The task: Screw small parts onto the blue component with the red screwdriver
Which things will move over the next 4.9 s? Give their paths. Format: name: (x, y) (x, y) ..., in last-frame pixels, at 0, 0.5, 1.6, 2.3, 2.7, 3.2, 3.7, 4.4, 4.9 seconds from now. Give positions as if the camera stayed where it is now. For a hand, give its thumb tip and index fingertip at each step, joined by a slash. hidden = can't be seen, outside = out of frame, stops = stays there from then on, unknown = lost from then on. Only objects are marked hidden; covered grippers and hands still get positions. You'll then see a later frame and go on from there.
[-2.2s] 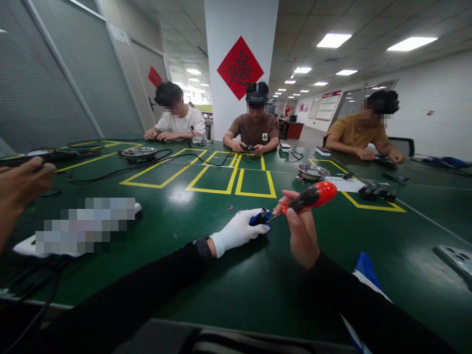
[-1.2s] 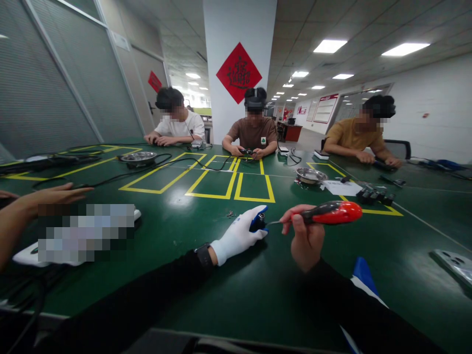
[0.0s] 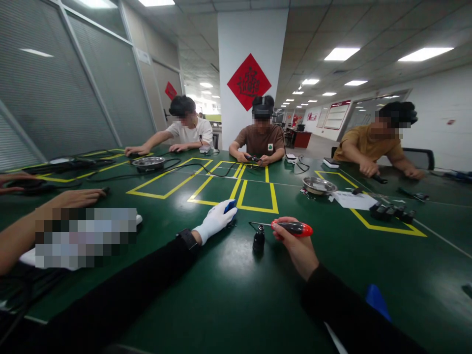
red and black screwdriver: (288, 227) (279, 226) (289, 227) (279, 235) (263, 232) stops
left hand: (236, 209)/(235, 200) (237, 220)/(237, 208) (240, 212)/(240, 221) (249, 221)/(251, 232) (249, 222)/(250, 240) (259, 237)/(260, 247) (251, 233)/(256, 250) (263, 250)/(264, 222) (263, 247)/(267, 224)
right hand: (276, 223)/(278, 219) (277, 222)/(278, 220) (295, 216)/(295, 220) (275, 242)/(271, 229) (268, 234)/(266, 235) (261, 249)/(261, 246) (267, 242)/(266, 242) (272, 232)/(271, 233) (266, 240)/(263, 242)

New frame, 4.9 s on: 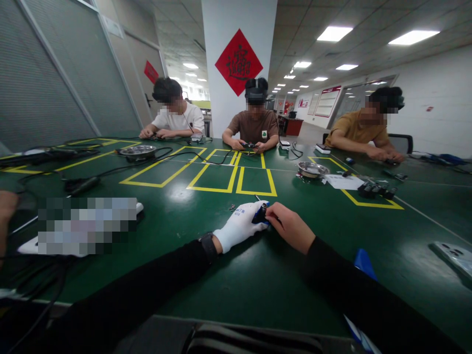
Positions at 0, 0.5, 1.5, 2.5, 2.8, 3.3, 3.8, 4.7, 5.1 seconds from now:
red and black screwdriver: (265, 206) (265, 206) (265, 206) (279, 196) (285, 198) (296, 181) (281, 197) (314, 196) (307, 198)
right hand: (269, 217)/(267, 220) (269, 220)/(264, 223) (269, 220)/(266, 221) (279, 197)/(281, 201) (287, 195)/(287, 198) (304, 186)/(305, 179) (285, 193)/(281, 193) (298, 200)/(293, 199) (289, 204)/(285, 201)

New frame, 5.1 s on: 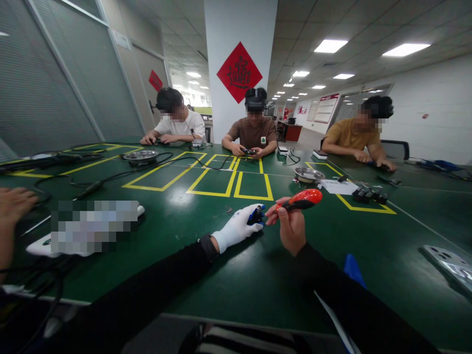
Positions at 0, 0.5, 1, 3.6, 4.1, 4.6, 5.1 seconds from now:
red and black screwdriver: (296, 202) (299, 203) (270, 217) (267, 222) (272, 214) (303, 208) (306, 202)
right hand: (280, 207)/(277, 205) (284, 207)/(281, 205) (265, 217)/(274, 233) (252, 306)/(236, 318) (263, 209)/(270, 216) (309, 198)/(299, 202) (293, 207)/(290, 202)

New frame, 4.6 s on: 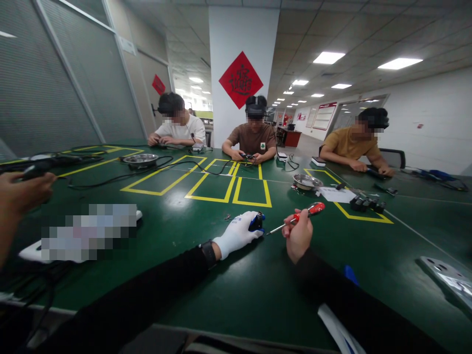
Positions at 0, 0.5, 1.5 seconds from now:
right hand: (307, 207)/(297, 210) (291, 216)/(288, 210) (283, 216)/(281, 210)

